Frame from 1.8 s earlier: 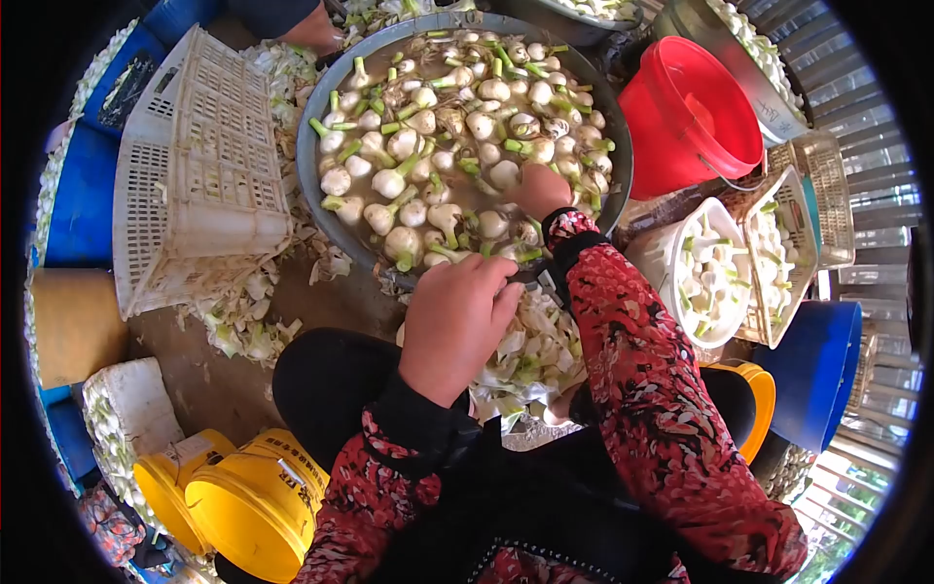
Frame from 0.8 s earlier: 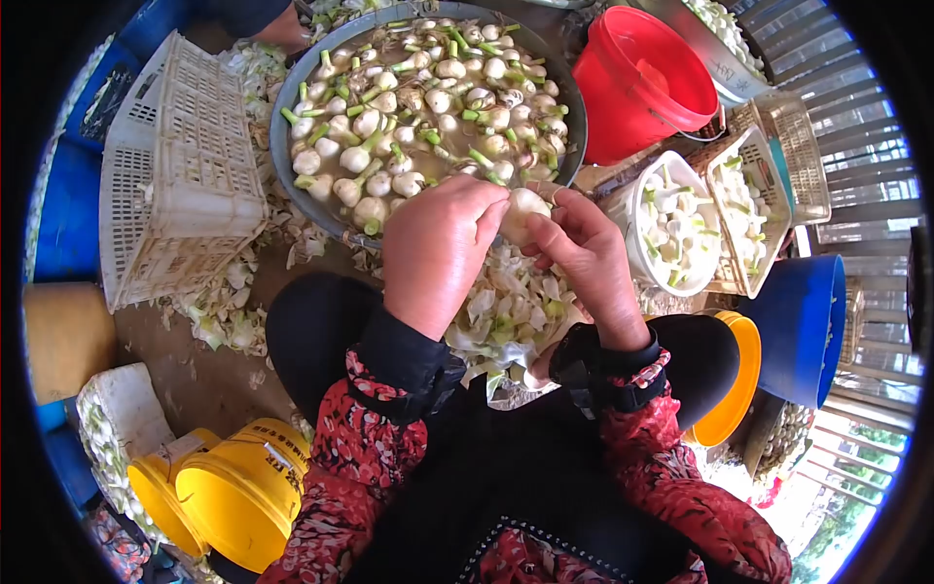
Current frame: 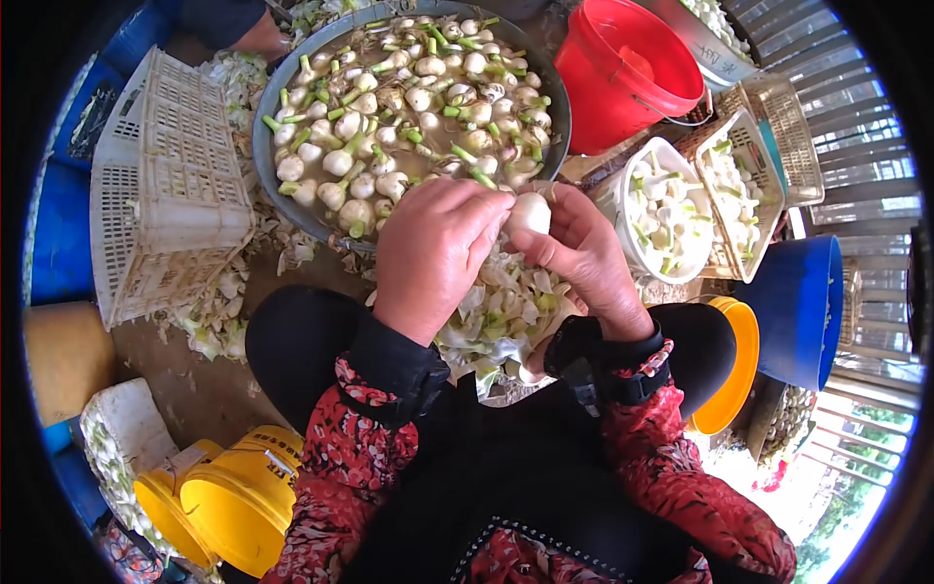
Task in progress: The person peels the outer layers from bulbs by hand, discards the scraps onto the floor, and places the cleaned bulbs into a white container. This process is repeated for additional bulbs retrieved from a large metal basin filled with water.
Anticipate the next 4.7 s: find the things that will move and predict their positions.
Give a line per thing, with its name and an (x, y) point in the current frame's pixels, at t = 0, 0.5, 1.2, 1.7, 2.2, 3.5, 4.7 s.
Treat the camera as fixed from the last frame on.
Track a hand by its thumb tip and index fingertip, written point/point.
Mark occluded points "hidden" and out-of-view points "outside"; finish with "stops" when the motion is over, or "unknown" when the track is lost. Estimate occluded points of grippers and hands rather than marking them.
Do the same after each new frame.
white garlic bulb with green stem: (528, 215) (525, 199) (524, 209) (607, 186) hidden hidden hidden
left hand: (501, 216)/(507, 198) (489, 212)/(483, 208) (487, 218)/(490, 212) (427, 185)/(446, 175) (461, 262)/(452, 246) (465, 216)/(463, 206) (480, 218)/(485, 214)
right hand: (520, 236)/(528, 192) (513, 226)/(544, 191) (522, 232)/(539, 193) (632, 204)/(592, 193) (488, 206)/(492, 172) (490, 231)/(522, 209) (505, 221)/(499, 199)

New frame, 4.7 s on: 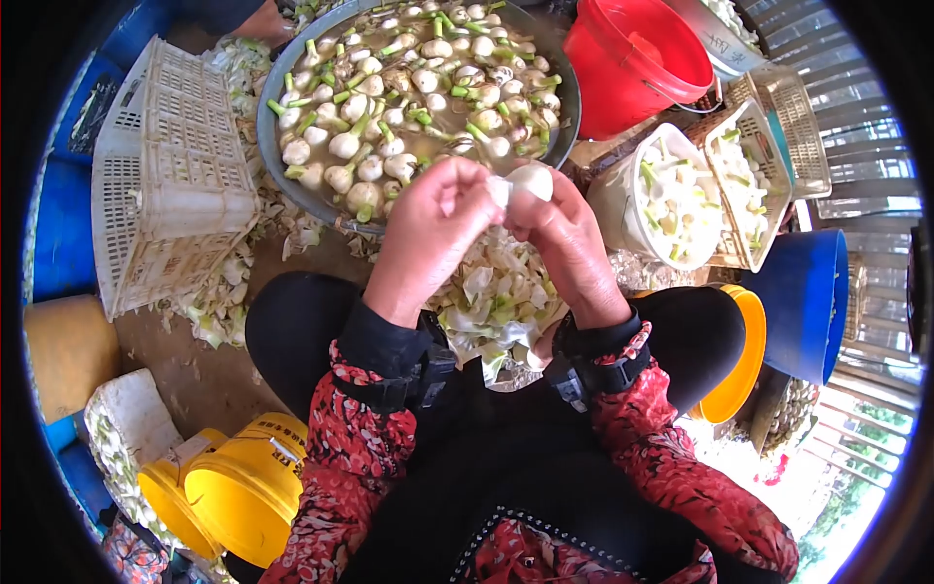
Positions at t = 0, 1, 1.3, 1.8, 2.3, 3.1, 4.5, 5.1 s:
white garlic bulb with green stem: (528, 187) (543, 190) (549, 188) (564, 205) (574, 212) hidden hidden hidden
white garlic bulb with green stem: hidden hidden hidden hidden hidden hidden (483, 176) (510, 209)
left hand: (494, 195)/(499, 191) (486, 186)/(489, 174) (467, 169)/(470, 167) (519, 204)/(519, 178) (488, 221)/(480, 219) (474, 247)/(464, 232) (469, 185)/(463, 154) (477, 197)/(471, 193)
right hand: (520, 198)/(512, 178) (526, 215)/(563, 157) (547, 206)/(553, 167) (564, 228)/(573, 170) (596, 228)/(582, 170) (480, 151)/(491, 129) (515, 148)/(502, 160) (509, 220)/(523, 189)

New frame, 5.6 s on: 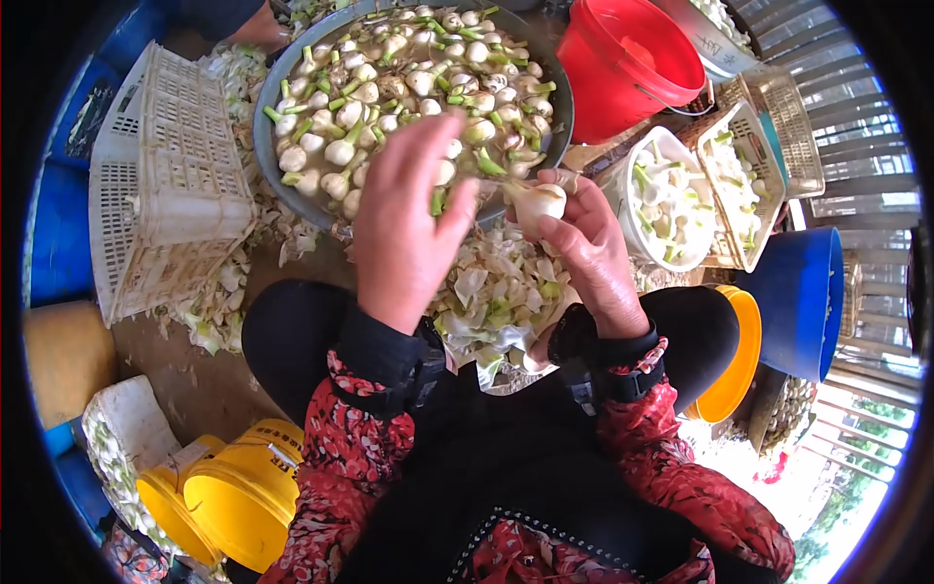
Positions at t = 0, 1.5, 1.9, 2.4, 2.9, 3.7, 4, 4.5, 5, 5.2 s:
white garlic bulb with green stem: (539, 206) (527, 209) (579, 196) hidden hidden hidden hidden hidden hidden hidden
white garlic bulb with green stem: hidden hidden hidden hidden (457, 185) (506, 208) (502, 206) (527, 198) (515, 214) (517, 189)
left hand: (450, 166)/(441, 134) (477, 184)/(484, 177) (501, 232)/(504, 210) (443, 206)/(436, 201) (450, 191)/(441, 147) (478, 204)/(474, 195) (471, 201)/(473, 199) (483, 188)/(483, 151) (480, 203)/(480, 193) (485, 195)/(480, 187)
right hand: (543, 219)/(544, 175) (529, 222)/(535, 193) (619, 198)/(582, 188) (492, 171)/(500, 156) (494, 163)/(482, 168) (505, 214)/(521, 193) (510, 214)/(512, 187) (528, 216)/(543, 168) (517, 245)/(519, 182) (519, 219)/(541, 167)

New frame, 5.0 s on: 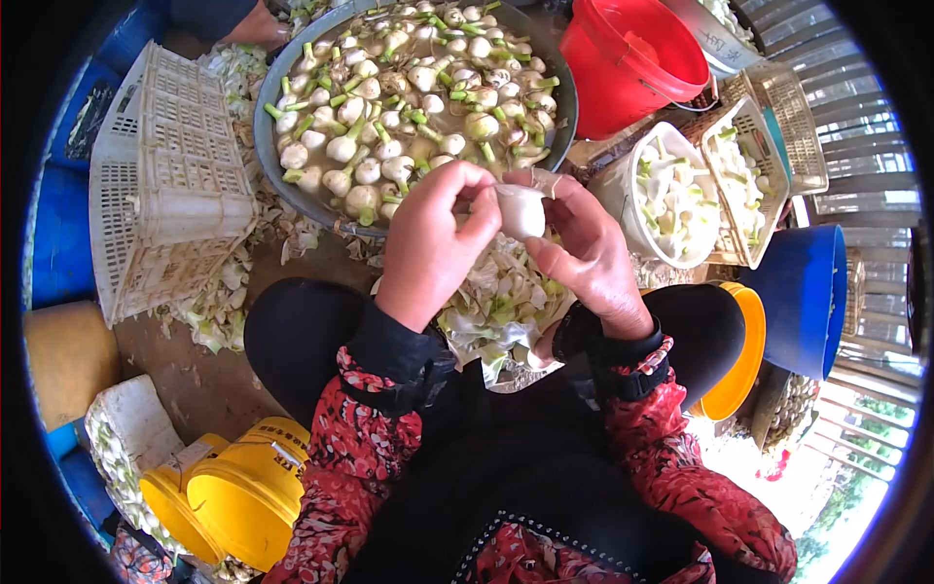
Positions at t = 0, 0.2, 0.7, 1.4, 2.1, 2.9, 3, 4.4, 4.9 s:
white garlic bulb with green stem: (521, 210) (522, 185) (527, 183) (562, 190) (604, 195) hidden hidden hidden hidden
left hand: (485, 199)/(485, 189) (490, 192)/(485, 183) (470, 175)/(476, 173) (519, 210)/(517, 203) (497, 264)/(500, 244) (474, 231)/(466, 216) (476, 227)/(469, 212) (479, 195)/(478, 183) (485, 194)/(484, 186)
right hand: (523, 243)/(525, 178) (524, 215)/(547, 163) (521, 206)/(541, 171) (572, 215)/(567, 176) (629, 202)/(600, 198) (474, 167)/(479, 150) (475, 175)/(476, 157) (515, 214)/(524, 184) (518, 214)/(527, 176)

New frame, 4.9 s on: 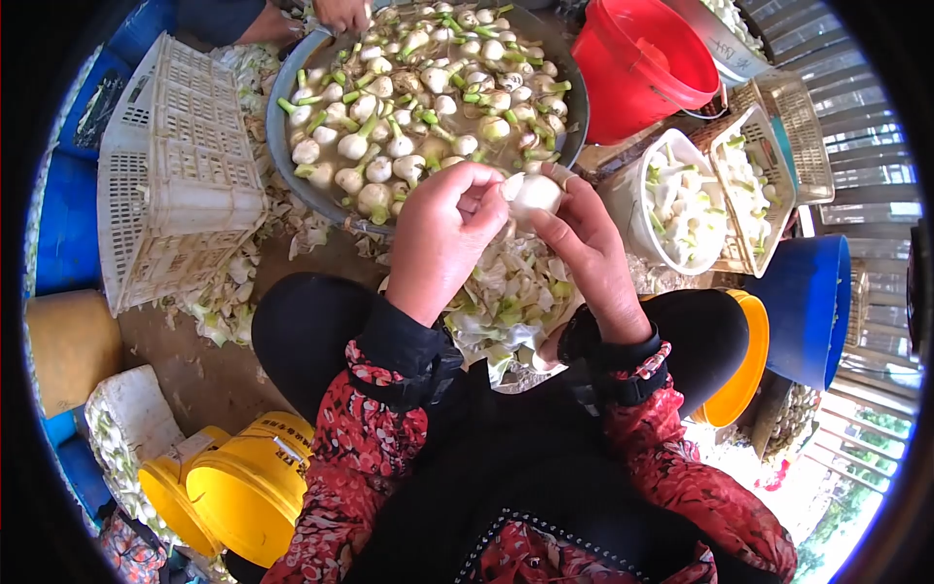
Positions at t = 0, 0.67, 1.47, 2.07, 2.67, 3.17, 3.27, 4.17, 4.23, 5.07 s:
white garlic bulb with green stem: (534, 199) (544, 216) (541, 197) (565, 202) hidden hidden hidden hidden hidden hidden
small white garlic bulb: hidden hidden hidden hidden hidden hidden hidden (512, 208) (514, 208) (543, 192)
left hand: (498, 195)/(498, 186) (515, 212)/(522, 191) (504, 195)/(502, 185) (453, 165)/(463, 163) (496, 229)/(520, 213) (494, 262)/(496, 231) (482, 255)/(480, 229) (486, 202)/(485, 192) (483, 201)/(482, 192) (509, 199)/(522, 171)
right hand: (531, 215)/(540, 178) (535, 235)/(544, 186) (532, 230)/(567, 189) (596, 209)/(571, 186) (737, 143)/(716, 129) (526, 171)/(531, 148) (524, 166)/(526, 146) (515, 215)/(522, 184) (516, 216)/(523, 184) (539, 216)/(553, 173)

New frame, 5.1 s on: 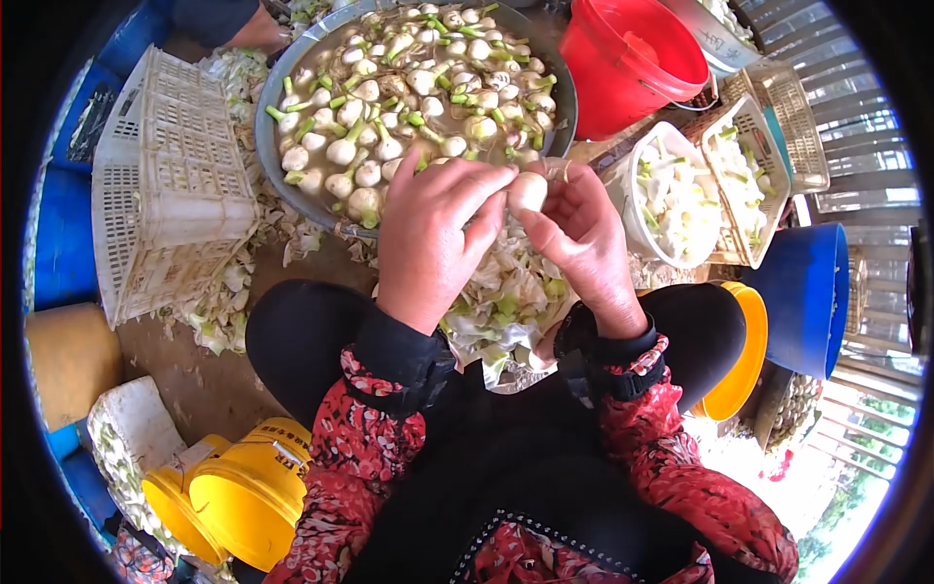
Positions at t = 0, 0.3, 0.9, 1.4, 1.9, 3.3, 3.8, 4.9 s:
small white garlic bulb: (527, 191) (515, 222) (519, 190) (556, 192) (660, 181) hidden hidden hidden
white garlic bulb: hidden hidden hidden hidden hidden (506, 189) (502, 205) (533, 210)
left hand: (493, 200)/(504, 171) (492, 205)/(493, 192) (467, 174)/(472, 168) (464, 162)/(470, 155) (529, 285)/(526, 251) (482, 186)/(486, 164) (472, 197)/(472, 185) (513, 208)/(523, 189)
right hand: (523, 215)/(537, 172) (520, 253)/(526, 205) (520, 212)/(533, 174) (536, 198)/(547, 167) (644, 179)/(659, 165) (502, 204)/(520, 174) (500, 217)/(521, 186) (527, 226)/(528, 183)

